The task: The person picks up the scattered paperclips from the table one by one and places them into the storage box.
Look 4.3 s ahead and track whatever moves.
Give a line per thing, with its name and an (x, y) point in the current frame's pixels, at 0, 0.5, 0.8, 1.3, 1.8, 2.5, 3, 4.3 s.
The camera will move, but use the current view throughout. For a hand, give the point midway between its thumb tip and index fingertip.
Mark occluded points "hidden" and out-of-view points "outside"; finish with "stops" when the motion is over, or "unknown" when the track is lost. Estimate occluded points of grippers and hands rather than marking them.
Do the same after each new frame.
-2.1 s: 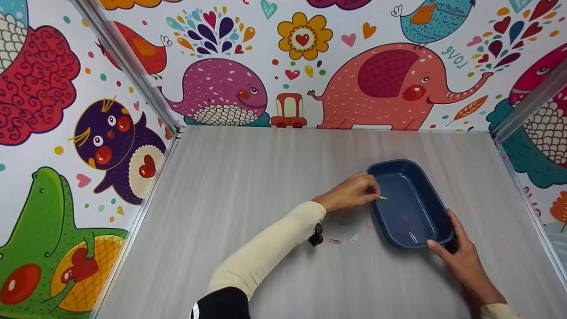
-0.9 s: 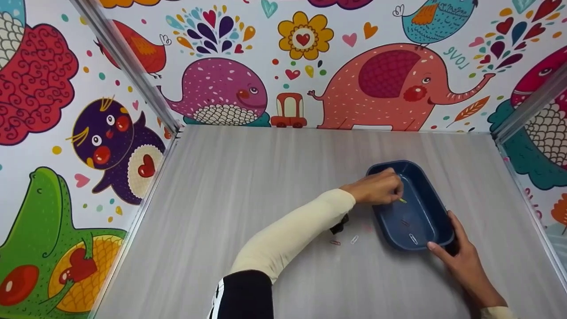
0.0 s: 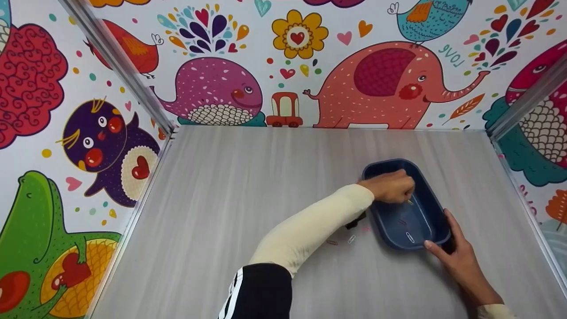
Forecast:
yellow paperclip: (408, 200) (404, 204) (401, 203) (396, 202) (390, 201) stops
left hand: (402, 201) (399, 202) (400, 201) (414, 200) (401, 203) (371, 197) (344, 199) (308, 214)

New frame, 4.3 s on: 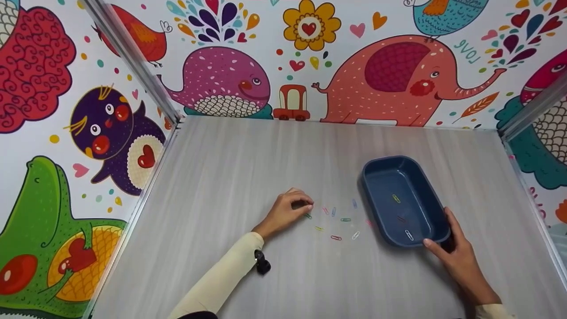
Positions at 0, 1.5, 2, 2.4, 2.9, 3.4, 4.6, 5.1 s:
green paperclip: (308, 216) (308, 216) (308, 215) (308, 214) (310, 209) (317, 207) (346, 198) (355, 197)
left hand: (313, 209) (306, 219) (305, 218) (305, 217) (307, 213) (314, 211) (343, 202) (354, 200)

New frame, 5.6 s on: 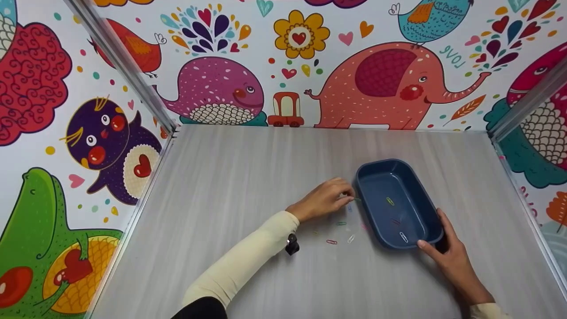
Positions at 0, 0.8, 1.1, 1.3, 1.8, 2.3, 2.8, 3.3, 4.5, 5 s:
green paperclip: (357, 199) (379, 199) (384, 200) (385, 199) (388, 196) (392, 196) (396, 197) hidden hidden hidden
left hand: (354, 203) (375, 203) (380, 204) (382, 203) (385, 199) (387, 197) (392, 197) (395, 198) (406, 207) (397, 211)

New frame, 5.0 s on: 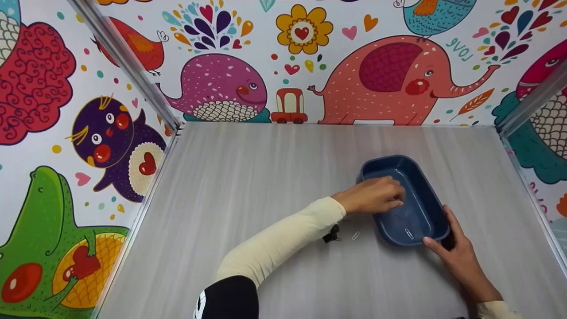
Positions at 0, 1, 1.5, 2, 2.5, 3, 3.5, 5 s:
left hand: (402, 207) (386, 206) (366, 206) (352, 202) (339, 201) (332, 208) (327, 213) (324, 211)

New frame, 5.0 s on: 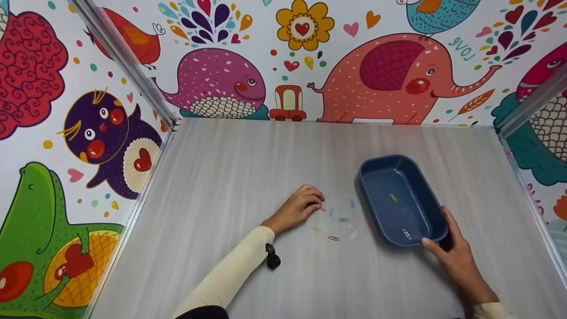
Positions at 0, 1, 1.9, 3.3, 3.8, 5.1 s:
pink paperclip: (322, 209) (322, 211) (323, 210) (331, 201) (342, 198) (377, 194)
left hand: (322, 210) (320, 213) (321, 213) (329, 205) (339, 203) (373, 197)

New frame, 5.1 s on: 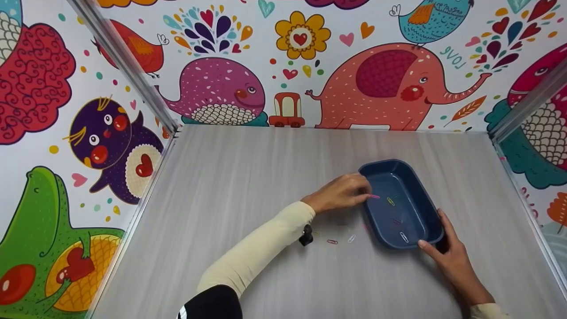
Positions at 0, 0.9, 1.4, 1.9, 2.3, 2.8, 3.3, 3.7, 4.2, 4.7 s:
pink paperclip: (374, 197) (392, 208) (394, 208) (395, 213) (391, 214) stops
left hand: (370, 201) (388, 211) (389, 210) (390, 214) (390, 215) (391, 207) (383, 204) (376, 205) (369, 204) (355, 212)

